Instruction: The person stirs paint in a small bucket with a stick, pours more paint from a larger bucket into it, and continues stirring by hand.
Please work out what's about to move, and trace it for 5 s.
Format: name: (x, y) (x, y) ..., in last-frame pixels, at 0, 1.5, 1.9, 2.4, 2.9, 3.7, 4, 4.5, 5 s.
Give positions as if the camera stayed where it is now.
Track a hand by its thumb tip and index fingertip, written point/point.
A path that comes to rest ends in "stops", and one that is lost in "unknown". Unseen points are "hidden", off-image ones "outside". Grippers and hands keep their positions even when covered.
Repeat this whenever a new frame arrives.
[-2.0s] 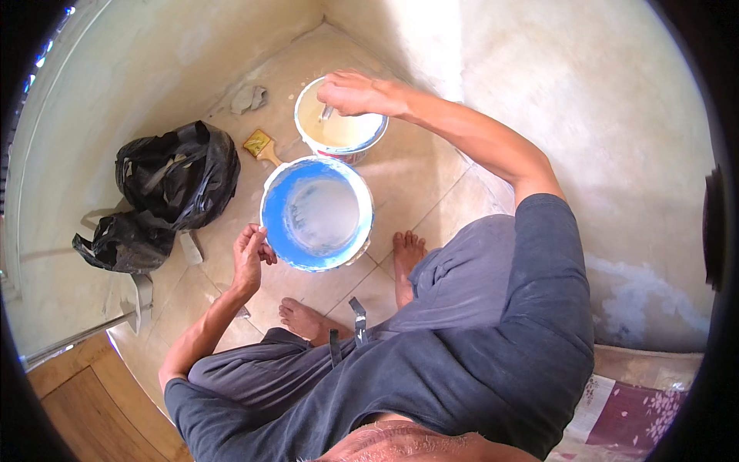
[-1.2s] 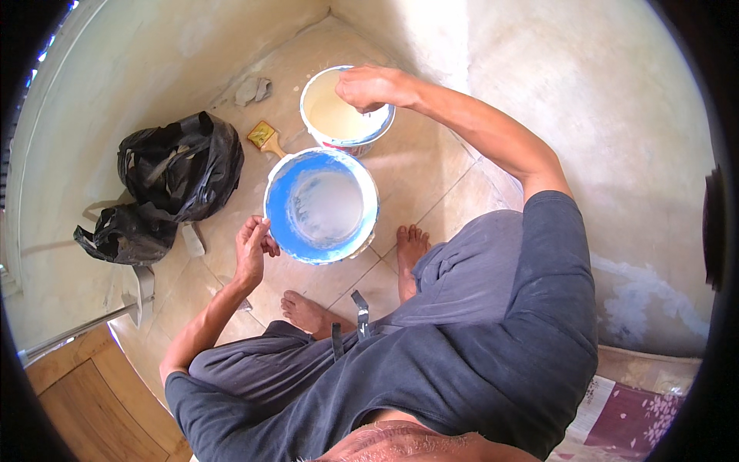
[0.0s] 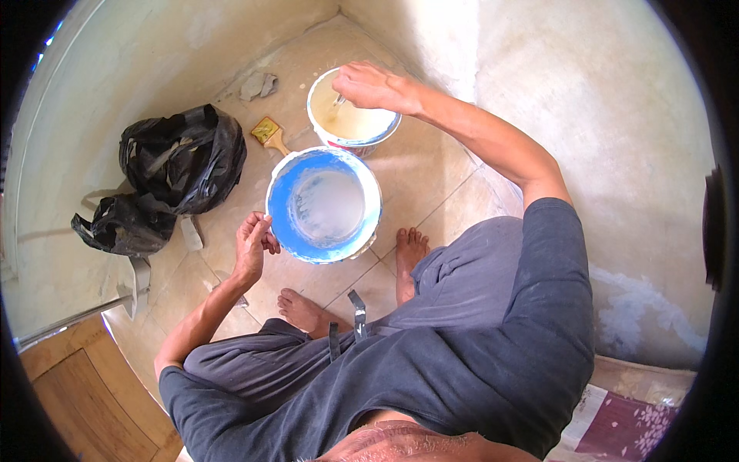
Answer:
flat paint-coated stirring stick: (341, 100) (341, 100) (358, 118) (364, 114) (353, 82) (351, 92) (357, 95) (365, 100) (373, 105)
right hand: (350, 95)/(352, 89) (349, 92)/(352, 85) (358, 109)/(357, 104) (365, 99)/(366, 97) (383, 51)/(383, 51) (359, 79)/(363, 73) (346, 92)/(348, 86) (371, 105)/(374, 100) (376, 95)/(380, 93)

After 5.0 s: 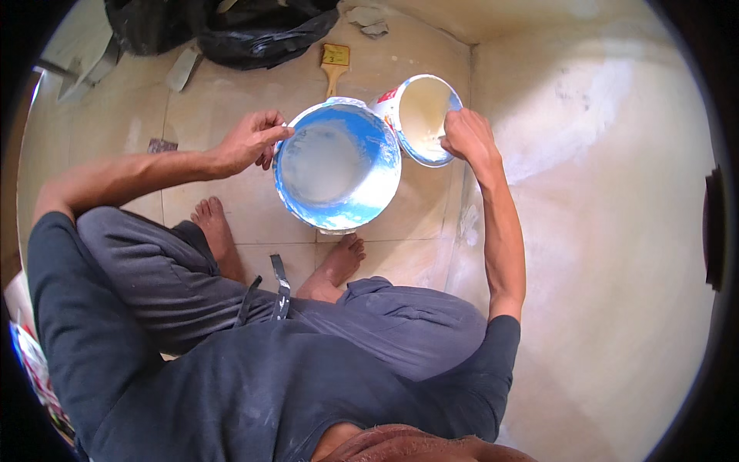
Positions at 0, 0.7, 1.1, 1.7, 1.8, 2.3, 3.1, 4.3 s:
flat paint-coated stirring stick: (442, 133) (418, 133) (434, 144) (420, 137) (420, 115) (417, 116) hidden (426, 104)
right hand: (452, 130)/(456, 132) (443, 128)/(447, 129) (445, 132)/(449, 130) (433, 127)/(436, 122) (432, 116)/(434, 112) (431, 117)/(433, 113) (438, 121)/(439, 119) (435, 109)/(438, 106)

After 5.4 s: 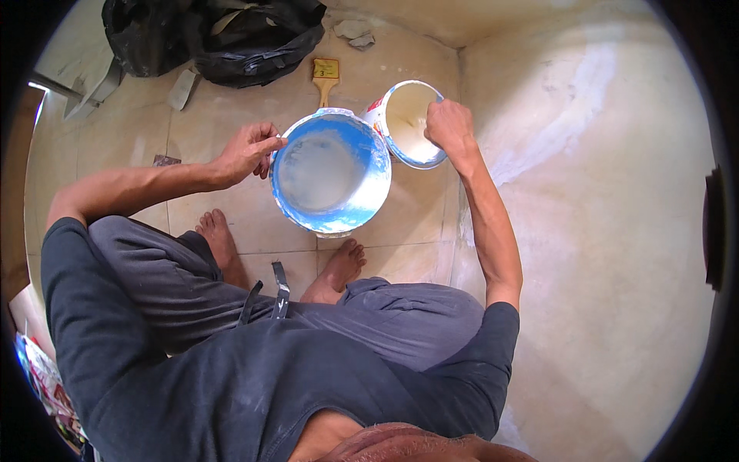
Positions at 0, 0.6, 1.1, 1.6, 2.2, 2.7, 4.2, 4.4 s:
flat paint-coated stirring stick: hidden (417, 146) (411, 141) (409, 122) hidden hidden hidden (407, 132)

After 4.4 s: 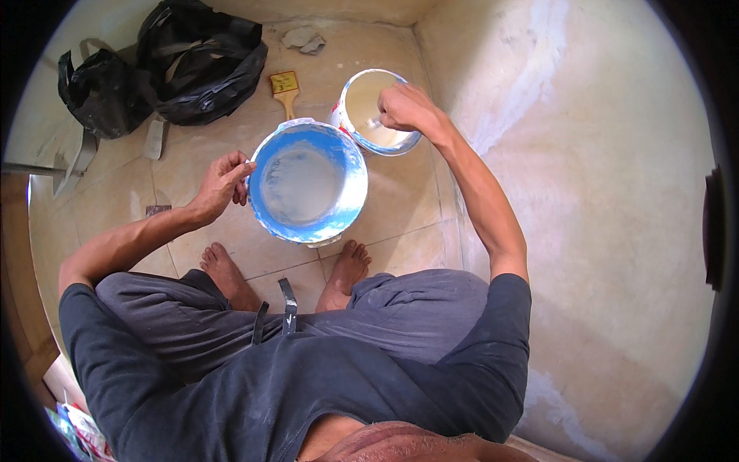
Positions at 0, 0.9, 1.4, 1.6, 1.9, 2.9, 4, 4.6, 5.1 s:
flat paint-coated stirring stick: (375, 122) (387, 135) (380, 132) (373, 102) (374, 126) (399, 102) (405, 93) (403, 93) hidden
right hand: (392, 112)/(395, 111) (399, 119)/(400, 116) (396, 117)/(397, 115) (389, 103)/(389, 101) (392, 115)/(394, 113) (440, 99)/(443, 99) (440, 92)/(446, 93) (438, 92)/(442, 92) (394, 107)/(395, 104)

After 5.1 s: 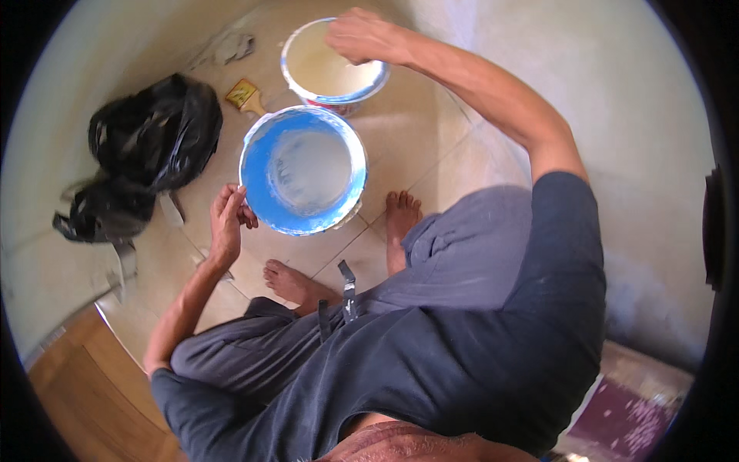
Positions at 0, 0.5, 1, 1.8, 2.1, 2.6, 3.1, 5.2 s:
right hand: (345, 49)/(344, 46) (331, 54)/(334, 48) (331, 49)/(330, 45) (331, 60)/(328, 56) (339, 52)/(336, 49) (339, 54)/(338, 50) (332, 51)/(331, 48) (337, 54)/(338, 49)

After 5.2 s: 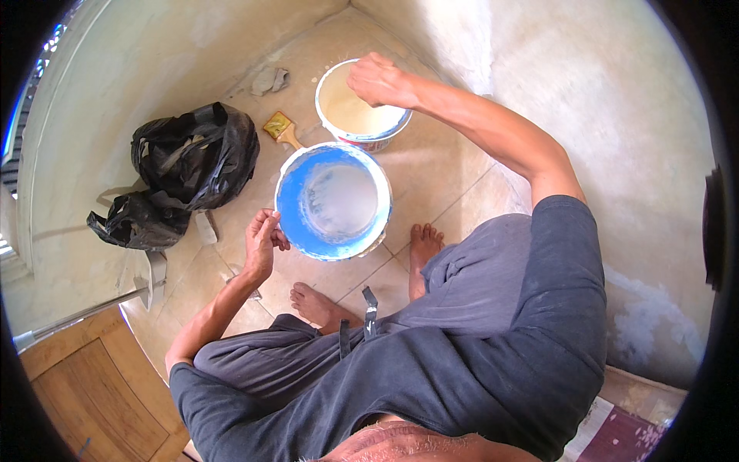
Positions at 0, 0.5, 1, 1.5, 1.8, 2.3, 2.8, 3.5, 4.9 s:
right hand: (363, 93)/(364, 88) (370, 99)/(368, 93) (371, 97)/(369, 92) (370, 98)/(373, 94) (352, 88)/(355, 85) (351, 88)/(351, 85) (352, 89)/(354, 86) (369, 95)/(370, 92) (374, 82)/(375, 80)

